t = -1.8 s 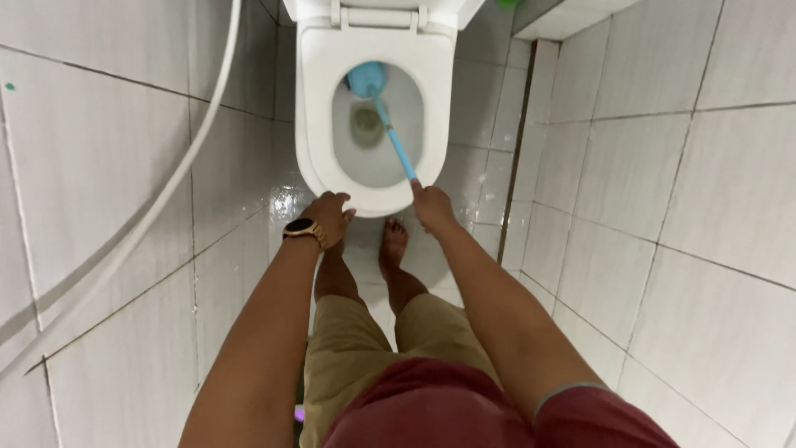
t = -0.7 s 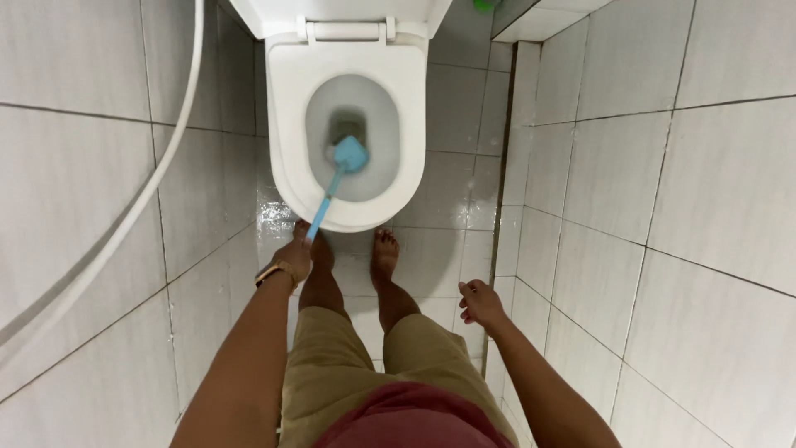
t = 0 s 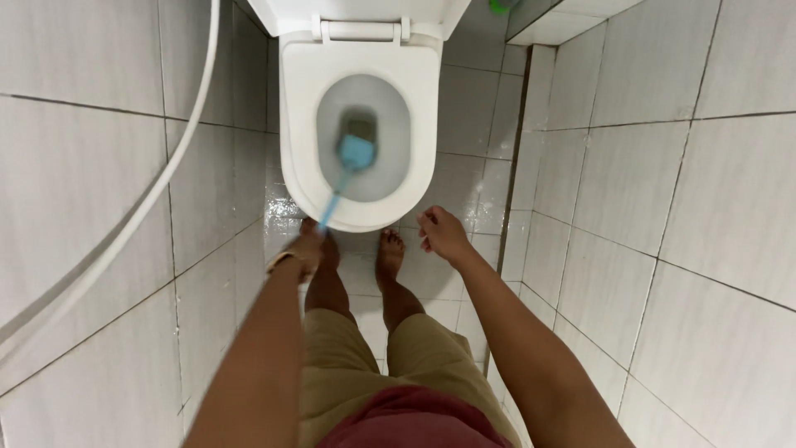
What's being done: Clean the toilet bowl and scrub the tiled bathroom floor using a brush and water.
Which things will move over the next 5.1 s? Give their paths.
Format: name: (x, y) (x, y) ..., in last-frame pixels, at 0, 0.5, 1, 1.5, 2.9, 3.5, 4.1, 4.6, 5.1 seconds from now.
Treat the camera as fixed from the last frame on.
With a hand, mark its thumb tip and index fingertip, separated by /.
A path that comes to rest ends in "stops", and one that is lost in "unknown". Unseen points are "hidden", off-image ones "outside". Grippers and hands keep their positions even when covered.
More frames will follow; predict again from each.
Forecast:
light blue toilet brush: (341, 185) (364, 175) (361, 152) (325, 143) (348, 140) (370, 205) (384, 174) (383, 158) (366, 149)
left hand: (308, 245)/(312, 233) (330, 260)/(338, 236) (343, 203)/(343, 226) (307, 193)/(312, 224) (340, 193)/(345, 221) (357, 222)/(360, 252) (384, 198)/(383, 216) (391, 179)/(394, 196) (369, 182)/(383, 193)
right hand: (420, 215)/(421, 223) (417, 212)/(418, 219) (416, 210)/(417, 218) (410, 213)/(412, 223) (410, 225)/(412, 233) (404, 231)/(405, 237) (408, 222)/(407, 232) (405, 224)/(383, 242) (365, 212)/(367, 193)

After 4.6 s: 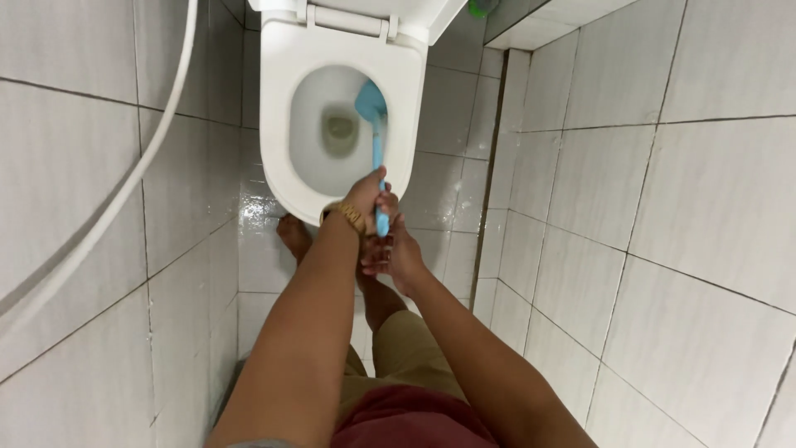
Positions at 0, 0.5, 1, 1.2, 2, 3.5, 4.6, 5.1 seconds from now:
light blue toilet brush: (377, 147) (360, 137) (321, 175) (318, 150) (333, 167) (390, 157) (339, 179) (353, 189)
left hand: (384, 169)/(387, 186) (362, 171)/(375, 183) (294, 182)/(292, 187) (308, 187)/(306, 188) (314, 200)/(307, 200) (313, 209)/(307, 205) (314, 215)/(309, 213) (316, 216)/(309, 214)
right hand: (400, 215)/(376, 233) (360, 201)/(360, 182) (342, 243)/(343, 228) (334, 221)/(339, 208) (359, 234)/(367, 211) (423, 222)/(428, 196) (375, 231)/(374, 226) (400, 223)/(402, 205)

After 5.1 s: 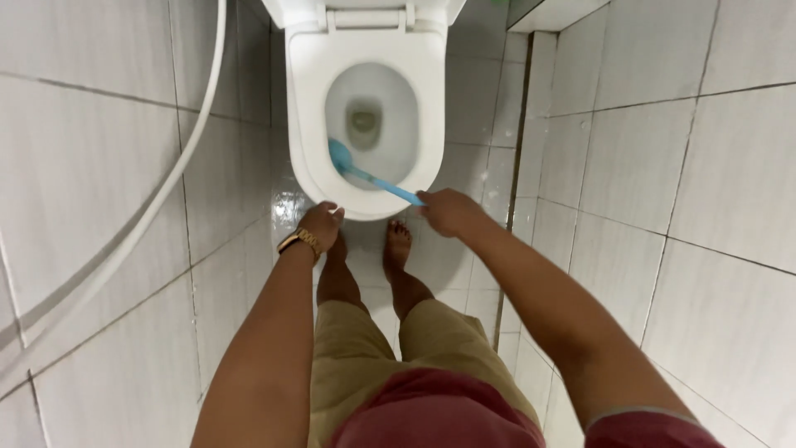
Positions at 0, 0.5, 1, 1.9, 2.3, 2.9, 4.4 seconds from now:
light blue toilet brush: (374, 180) (357, 194) (349, 174) (377, 127) (405, 204) (330, 150) (471, 206)
left hand: (340, 210)/(334, 208) (335, 214)/(331, 212) (318, 224)/(316, 221) (327, 225)/(328, 217) (321, 224)/(320, 218) (307, 263)/(304, 254) (298, 274)/(292, 261)
right hand: (422, 212)/(423, 195) (382, 249)/(387, 245) (375, 229)/(379, 215) (398, 192)/(407, 178) (449, 271)/(454, 252) (390, 209)/(397, 188) (495, 280)/(492, 268)

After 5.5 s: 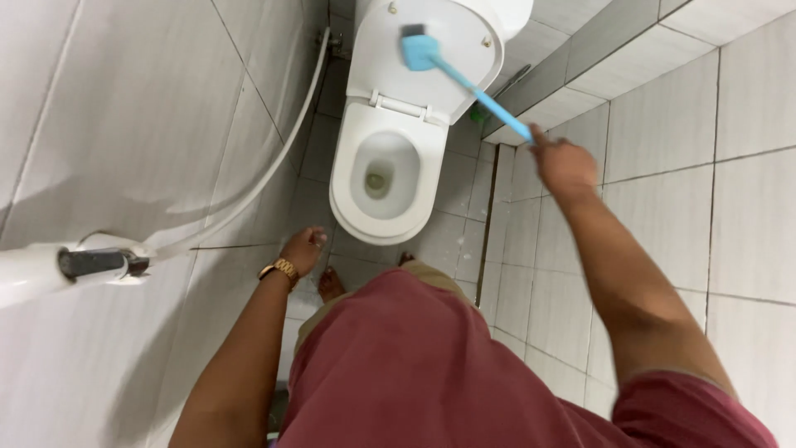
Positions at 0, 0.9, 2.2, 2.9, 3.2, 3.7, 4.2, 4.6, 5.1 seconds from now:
light blue toilet brush: (466, 85) (473, 123) (583, 67) (536, 101) (451, 105) (461, 148) (489, 213) (507, 214) (493, 158)
left hand: (323, 236)/(322, 233) (361, 223)/(353, 220) (361, 227)/(354, 221) (348, 241)/(340, 237) (332, 247)/(325, 242) (318, 267)/(313, 261) (345, 253)/(339, 248) (400, 224)/(393, 223) (458, 188)/(456, 170)
right hand: (534, 148)/(533, 125) (521, 167)/(523, 155) (599, 139)/(602, 137) (553, 198)/(553, 189) (495, 180)/(502, 168) (503, 200)/(507, 201) (503, 264)/(501, 280) (517, 263)/(518, 268) (507, 192)/(507, 185)

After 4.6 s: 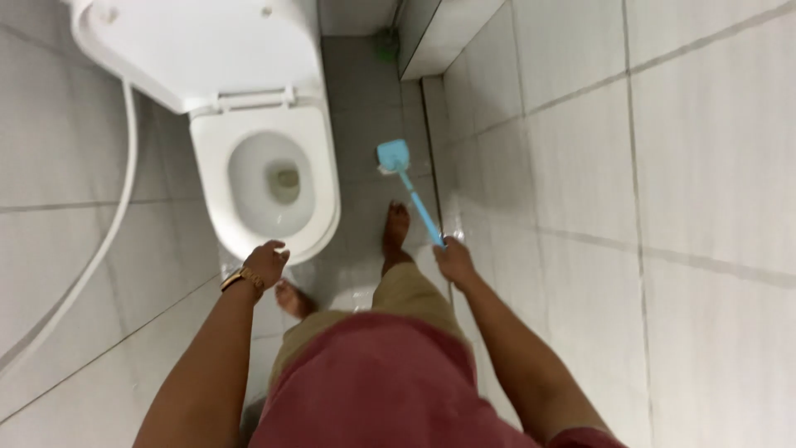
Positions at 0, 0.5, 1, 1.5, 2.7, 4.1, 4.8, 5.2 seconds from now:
light blue toilet brush: (413, 194) (390, 119) (357, 89) (365, 109) (398, 127) (422, 108) (395, 72) (384, 118)
left hand: (287, 253)/(284, 250) (353, 176)/(348, 153) (348, 123)/(343, 116) (349, 123)/(345, 119) (346, 125)/(343, 123) (345, 130)/(343, 124) (345, 129)/(344, 122) (348, 125)/(348, 116)
right hand: (436, 248)/(442, 251) (417, 158)/(417, 145) (375, 121)/(375, 110) (386, 155)/(388, 139) (406, 172)/(414, 159) (429, 151)/(437, 143) (409, 116)/(415, 112) (386, 140)/(390, 141)

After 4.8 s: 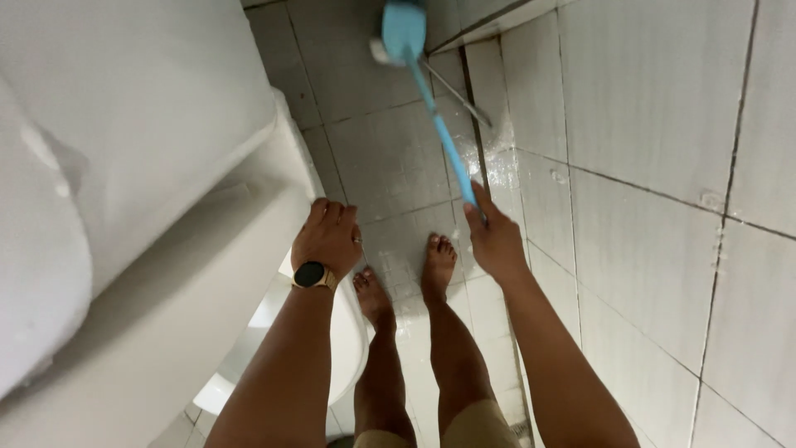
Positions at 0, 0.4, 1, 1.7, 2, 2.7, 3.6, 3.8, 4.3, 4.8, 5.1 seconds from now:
light blue toilet brush: (433, 112) (418, 191) (374, 180) (371, 177) (371, 175) (367, 174) (406, 198) (392, 180) (407, 197) (373, 130) (405, 207)
green brush with metal handle: (442, 82) (442, 82) (442, 82) (412, 58) (380, 26) (400, 26) (422, 45) stops
left hand: (355, 231)/(350, 213) (360, 229)/(357, 208) (373, 234)/(362, 208) (372, 238)/(361, 210) (369, 237)/(361, 208) (372, 232)/(364, 205) (352, 231)/(357, 208) (348, 233)/(355, 215) (353, 235)/(358, 222) (350, 242)/(355, 228) (345, 242)/(354, 223)
right hand: (467, 206)/(475, 183) (427, 243)/(431, 227) (428, 161)/(433, 159) (464, 122)/(453, 109) (427, 51)/(424, 47) (419, 23)/outside (419, 271)/(431, 251) (417, 244)/(423, 224) (424, 270)/(430, 244) (402, 193)/(406, 171) (429, 278)/(434, 256)

